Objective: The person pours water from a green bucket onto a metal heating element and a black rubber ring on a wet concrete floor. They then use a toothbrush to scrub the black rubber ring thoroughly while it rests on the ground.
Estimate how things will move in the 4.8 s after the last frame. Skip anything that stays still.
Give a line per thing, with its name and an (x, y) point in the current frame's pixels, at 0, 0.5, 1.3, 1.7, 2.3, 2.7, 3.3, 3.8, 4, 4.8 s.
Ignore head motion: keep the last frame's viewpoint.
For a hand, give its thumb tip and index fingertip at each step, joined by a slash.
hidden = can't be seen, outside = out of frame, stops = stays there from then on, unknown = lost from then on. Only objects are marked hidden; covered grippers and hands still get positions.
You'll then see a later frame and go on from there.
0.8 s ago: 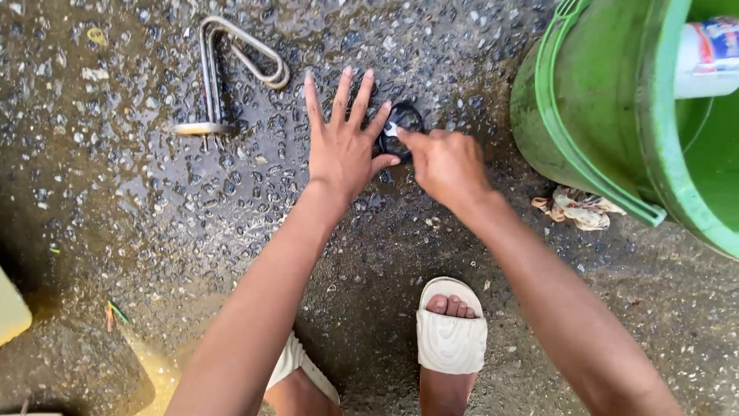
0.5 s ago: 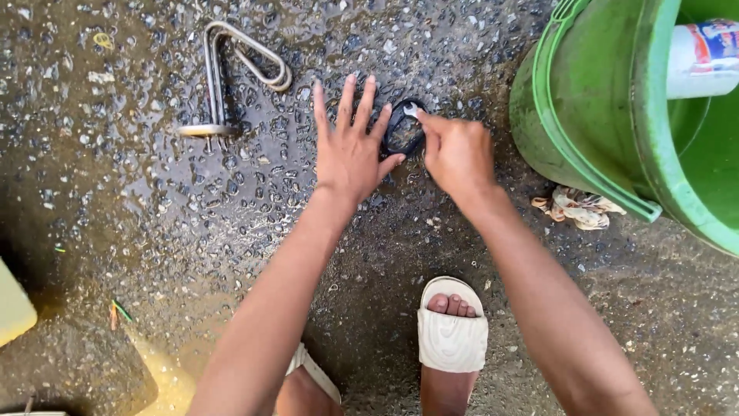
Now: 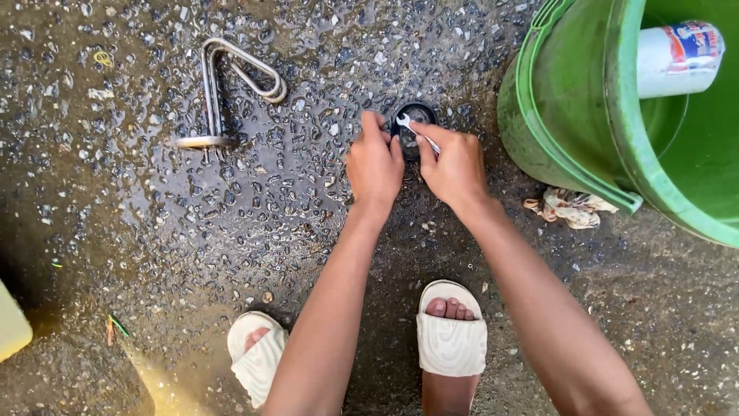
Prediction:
black rubber ring: (413, 132) (385, 144) (381, 138) (380, 136) (380, 140) (382, 135) (393, 140) (389, 134) (391, 130) (389, 127)
small silver wrench: (420, 133) (399, 139) (373, 127) (376, 133) (372, 138) (377, 117) (410, 138) (379, 128) (390, 125) (377, 128)
left hand: (395, 140)/(383, 127) (367, 147)/(362, 120) (371, 148)/(364, 108) (370, 150)/(363, 106) (370, 149)/(364, 106) (370, 149)/(365, 105) (376, 156)/(359, 134) (359, 129)/(360, 138) (368, 131)/(366, 138) (365, 135)/(367, 141)
right hand: (425, 138)/(410, 125) (405, 145)/(390, 134) (397, 133)/(376, 127) (414, 141)/(381, 136) (406, 132)/(377, 131) (401, 126)/(379, 120) (413, 145)/(397, 130) (398, 144)/(381, 138) (412, 139)/(394, 128) (404, 127)/(388, 125)

